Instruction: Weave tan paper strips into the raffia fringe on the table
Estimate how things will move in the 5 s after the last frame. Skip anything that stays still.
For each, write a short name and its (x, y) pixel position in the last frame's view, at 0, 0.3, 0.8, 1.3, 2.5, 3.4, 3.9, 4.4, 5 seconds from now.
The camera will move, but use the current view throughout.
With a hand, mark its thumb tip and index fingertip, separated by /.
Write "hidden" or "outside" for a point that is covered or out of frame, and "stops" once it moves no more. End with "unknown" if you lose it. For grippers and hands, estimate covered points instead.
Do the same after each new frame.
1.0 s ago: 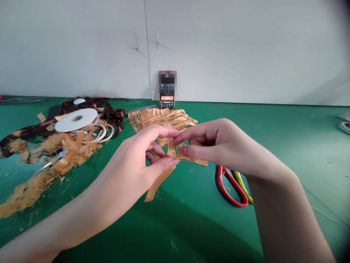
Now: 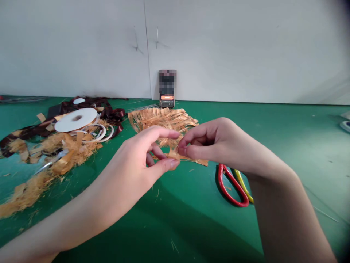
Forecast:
partly frayed tan ribbon strip: (174, 153) (174, 152) (174, 153) (173, 154) (173, 155) (175, 156) (172, 155) (177, 155) (179, 165)
left hand: (177, 157)/(179, 137) (177, 158)/(178, 137) (176, 157)/(177, 136) (176, 157)/(174, 138) (177, 160)/(178, 142) (177, 162)/(178, 142) (177, 161)/(176, 141) (179, 161)/(178, 141) (173, 178)/(182, 168)
right hand: (182, 152)/(177, 157) (183, 151)/(179, 157) (182, 144)/(182, 152) (185, 132)/(183, 132) (186, 150)/(181, 152) (187, 150)/(183, 153) (189, 128)/(189, 134) (186, 121)/(186, 127) (185, 150)/(182, 156)

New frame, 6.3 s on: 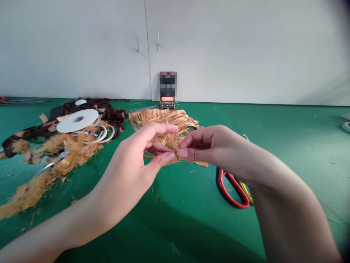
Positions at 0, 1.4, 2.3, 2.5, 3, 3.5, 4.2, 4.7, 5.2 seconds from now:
partly frayed tan ribbon strip: (176, 151) (172, 149) (179, 157) (176, 160) (173, 160) (182, 155) (181, 154) (177, 165) (176, 165)
left hand: (175, 149)/(177, 132) (161, 136)/(164, 123) (182, 155)/(174, 161) (177, 157)/(171, 162) (168, 156)/(162, 164) (148, 146)/(131, 169) (183, 153)/(180, 155) (179, 161)/(172, 170) (174, 162)/(162, 172)
right hand: (177, 157)/(180, 159) (173, 158)/(179, 154) (179, 157)/(184, 159) (177, 161)/(184, 165) (179, 159)/(185, 163) (186, 153)/(195, 156) (181, 153)/(185, 157) (179, 161)/(185, 171) (181, 160)/(187, 169)

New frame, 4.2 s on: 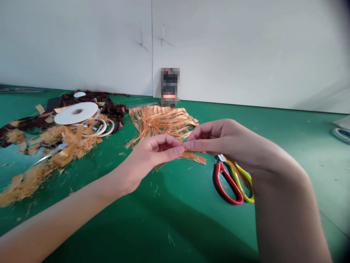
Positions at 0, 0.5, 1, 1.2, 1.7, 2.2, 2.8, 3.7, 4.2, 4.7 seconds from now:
partly frayed tan ribbon strip: (185, 148) (181, 158) (180, 157) (180, 150) (174, 134) (178, 135) (180, 132) stops
left hand: (186, 147)/(183, 149) (183, 154)/(175, 163) (180, 154)/(166, 165) (167, 135)/(159, 149) (161, 129)/(159, 127) (183, 132)/(181, 115) (183, 131)/(178, 112) (187, 134)/(181, 109) (185, 133)/(179, 108) (181, 133)/(175, 106)
right hand: (185, 146)/(189, 150) (183, 154)/(189, 164) (185, 153)/(191, 162) (183, 147)/(183, 154) (177, 137)/(181, 140) (180, 136)/(186, 147) (182, 129)/(181, 136) (185, 120)/(206, 138) (187, 122)/(197, 137) (184, 129)/(185, 136)

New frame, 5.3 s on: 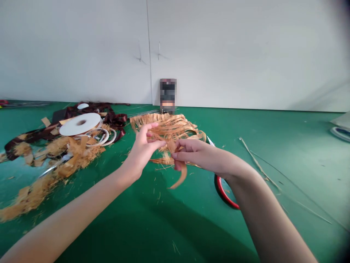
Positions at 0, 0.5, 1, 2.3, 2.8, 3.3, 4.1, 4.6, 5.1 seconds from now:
partly frayed tan ribbon strip: (173, 149) (172, 168) (154, 178) (154, 178) (154, 178) (159, 168) (164, 151) (163, 142) (169, 142)
red and yellow scissors: (222, 184) (222, 184) (222, 170) (259, 191) (238, 180) (226, 175) (216, 181) stops
left hand: (164, 138)/(157, 125) (164, 165)/(164, 173) (119, 164)/(121, 161) (169, 208)/(168, 183) (160, 196)/(161, 180) (155, 158)/(154, 164) (163, 138)/(166, 148) (162, 136)/(161, 142) (169, 142)/(168, 142)
right hand: (172, 156)/(176, 160) (178, 172)/(183, 181) (218, 172)/(222, 171) (224, 189)/(227, 201) unknown

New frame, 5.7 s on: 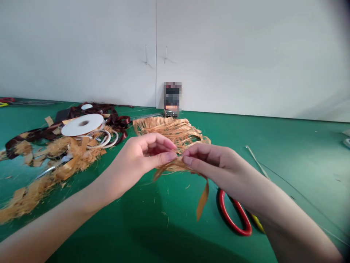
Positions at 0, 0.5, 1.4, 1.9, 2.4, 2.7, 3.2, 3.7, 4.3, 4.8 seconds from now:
partly frayed tan ribbon strip: (179, 160) (180, 167) (182, 163) (182, 169) (182, 170) (182, 167) (182, 170) (183, 170) (183, 165) (182, 169)
left hand: (177, 154)/(175, 152) (179, 157)/(178, 153) (181, 157)/(177, 147) (184, 167)/(181, 152) (186, 168)/(183, 152) (185, 166)/(182, 151) (186, 170)/(183, 155) (188, 169)/(185, 156) (180, 153)/(183, 151) (180, 168)/(181, 155)
right hand: (184, 157)/(182, 166) (184, 165)/(185, 178) (181, 161)/(182, 174) (180, 156)/(179, 164) (179, 158)/(181, 167) (181, 154)/(184, 164) (187, 150)/(195, 163) (189, 144)/(191, 156) (182, 161)/(182, 156) (182, 167)/(186, 162)

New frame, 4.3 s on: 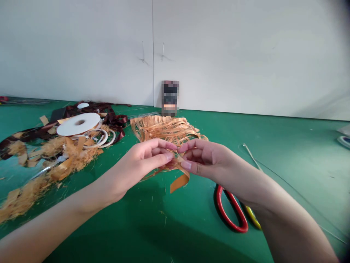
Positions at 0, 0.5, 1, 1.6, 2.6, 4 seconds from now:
partly frayed tan ribbon strip: (179, 164) (178, 168) (181, 165) (172, 166) (176, 156) (172, 163)
left hand: (176, 152)/(179, 149) (176, 167)/(178, 154) (179, 166)/(184, 162) (173, 156)/(172, 165) (169, 145)/(171, 149) (174, 153)/(167, 144)
right hand: (178, 160)/(178, 155) (178, 166)/(182, 161) (178, 160)/(182, 166) (169, 187)/(173, 151) (181, 149)/(182, 161) (174, 157)/(181, 162)

